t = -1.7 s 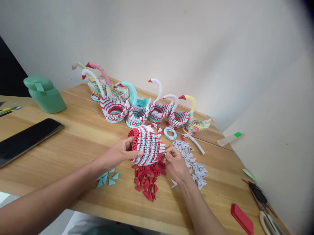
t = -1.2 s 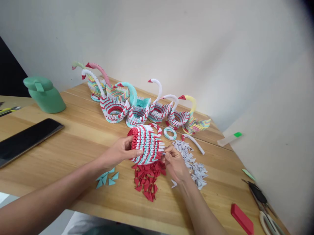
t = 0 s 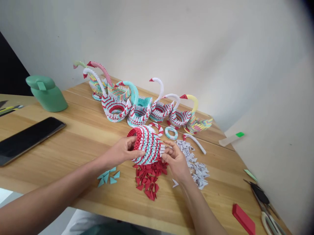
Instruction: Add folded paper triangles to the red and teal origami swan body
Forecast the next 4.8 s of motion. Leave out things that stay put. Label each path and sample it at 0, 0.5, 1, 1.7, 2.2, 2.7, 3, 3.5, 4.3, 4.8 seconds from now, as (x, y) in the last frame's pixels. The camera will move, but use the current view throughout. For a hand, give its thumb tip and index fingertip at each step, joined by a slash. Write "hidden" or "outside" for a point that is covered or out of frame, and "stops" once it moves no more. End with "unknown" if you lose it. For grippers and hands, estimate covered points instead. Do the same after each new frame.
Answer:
red, white and teal origami swan body: (147, 145) (148, 143) (148, 143) (141, 139) (143, 140) (146, 143) stops
white folded paper triangle: hidden hidden hidden (190, 177) (175, 176) (185, 147) (180, 145) (173, 148) (172, 151) (175, 153)
left hand: (147, 153)/(147, 147) (146, 150)/(147, 144) (146, 150)/(146, 144) (137, 132)/(142, 130) (140, 136)/(144, 132) (141, 139)/(144, 134) (142, 139)/(144, 134) (143, 141)/(145, 136) stops
right hand: (161, 153)/(164, 143) (165, 150)/(161, 152) (168, 150)/(163, 150) (191, 177)/(186, 177) (177, 175)/(172, 175) (186, 148)/(182, 149) (183, 145)/(179, 144) (175, 149)/(175, 150) (176, 150)/(176, 153) (170, 155)/(174, 154)

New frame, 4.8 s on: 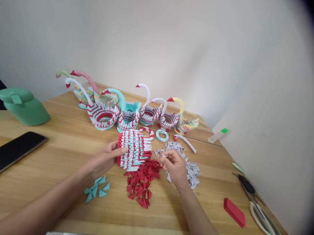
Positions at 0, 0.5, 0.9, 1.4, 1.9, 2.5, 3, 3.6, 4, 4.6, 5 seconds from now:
white folded paper triangle: (163, 156) (160, 156) (157, 154) (158, 156) (156, 160) (156, 163) (155, 164) (154, 164) (152, 164) hidden hidden
left hand: (130, 148)/(133, 142) (130, 150)/(134, 143) (130, 152)/(135, 141) (131, 154)/(136, 143) (131, 155)/(136, 144) (132, 156)/(137, 149) (132, 156)/(137, 150) (132, 157)/(136, 150) (135, 159)/(136, 154) stops
right hand: (159, 158)/(163, 157) (164, 152)/(159, 152) (161, 156)/(160, 154) (159, 156)/(159, 157) (158, 161)/(159, 161) (158, 163)/(159, 164) (157, 164)/(158, 165) (155, 164)/(155, 163) (153, 165)/(152, 166) (151, 169)/(153, 171) (151, 168)/(153, 170)

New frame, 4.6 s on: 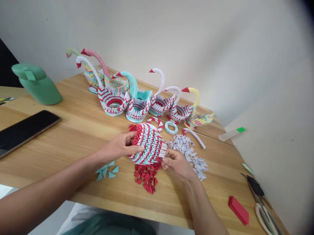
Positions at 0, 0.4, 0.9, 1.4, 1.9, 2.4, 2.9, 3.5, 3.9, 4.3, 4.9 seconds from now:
red, white and teal origami swan body: (148, 144) (148, 143) (148, 141) (148, 142) (146, 138) (148, 141) (150, 140) (150, 138) (148, 135) (146, 133) (143, 127)
left hand: (146, 149)/(146, 144) (146, 148)/(146, 142) (146, 148)/(146, 142) (145, 148)/(146, 142) (145, 142)/(145, 137) (146, 145)/(147, 140) (147, 146)/(148, 139) (147, 144)/(148, 134) (146, 146)/(147, 133) (143, 143)/(145, 132) (140, 137)/(139, 130)
right hand: (162, 160)/(163, 161) (162, 158)/(162, 161) (165, 154)/(164, 155) (165, 155)/(163, 156) (166, 149)/(160, 149) (163, 152)/(163, 158) (161, 152)/(165, 159) (175, 145)/(163, 142) (163, 144)/(160, 147) (162, 139)/(157, 137) (180, 126)/(166, 121)

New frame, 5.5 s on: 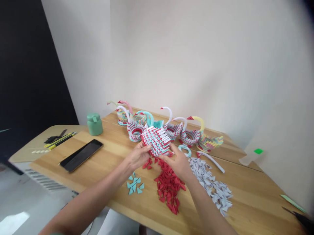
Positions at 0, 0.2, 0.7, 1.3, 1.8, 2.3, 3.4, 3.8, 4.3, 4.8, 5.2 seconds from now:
red, white and teal origami swan body: (156, 140) (139, 134) (124, 151) (124, 150) (125, 150) (124, 151) (124, 151) (125, 150) (127, 150) stops
left hand: (153, 146)/(154, 140) (133, 147)/(137, 138) (104, 166)/(106, 154) (121, 156)/(125, 147) (121, 154)/(125, 143) (117, 157)/(123, 146) (121, 153)/(126, 147) (122, 152)/(126, 143) (122, 158)/(128, 145) (100, 147)/(100, 138) (102, 156)/(103, 150)
right hand: (160, 154)/(161, 142) (146, 146)/(146, 138) (137, 161)/(133, 148) (124, 157)/(121, 148) (126, 156)/(123, 145) (123, 155)/(120, 146) (124, 153)/(121, 151) (125, 152)/(122, 148) (126, 159)/(123, 153) (146, 152)/(144, 145) (162, 182)/(156, 177)

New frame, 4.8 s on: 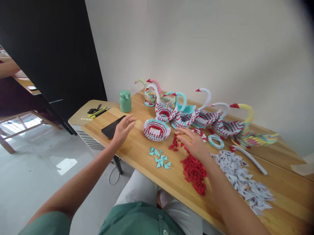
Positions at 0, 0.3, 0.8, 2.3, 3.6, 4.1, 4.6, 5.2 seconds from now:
pile of teal paper triangles: (160, 158) (160, 158) (160, 158) (160, 158) (166, 164) (162, 159) stops
pile of red paper triangles: (193, 168) (193, 168) (193, 168) (193, 168) (197, 152) (199, 155) stops
left hand: (135, 122)/(133, 115) (136, 131)/(135, 126) (136, 143)/(137, 143) (135, 154)/(138, 151) (169, 173)/(174, 162) (159, 163)/(164, 161) (141, 141)/(141, 136) (156, 134)/(159, 134)
right hand: (178, 135)/(175, 128) (194, 166)/(188, 160) (200, 200)/(218, 185) (200, 178)/(212, 161) (190, 166)/(190, 156) (199, 164)/(196, 155) (157, 141)/(157, 122) (164, 132)/(161, 129)

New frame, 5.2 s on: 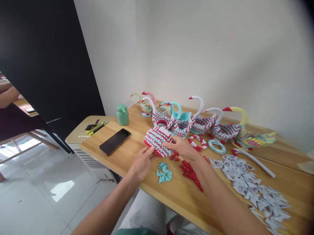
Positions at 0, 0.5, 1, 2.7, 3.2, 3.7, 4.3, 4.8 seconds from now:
red, white and teal origami swan body: (158, 141) (159, 141) (152, 141) (147, 139) (146, 140) (146, 141) (151, 142) (153, 138)
left hand: (154, 147)/(157, 146) (156, 146)/(159, 142) (137, 149)/(133, 140) (149, 151)/(151, 149) (125, 132)/(126, 126) (137, 124)/(142, 124) (120, 137)/(124, 132) (124, 140)/(125, 136)
right hand: (162, 144)/(159, 141) (164, 143)/(160, 133) (150, 147)/(152, 132) (155, 147)/(153, 153) (169, 151)/(163, 145) (157, 153)/(158, 141) (161, 141)/(164, 129) (152, 144)/(153, 143)

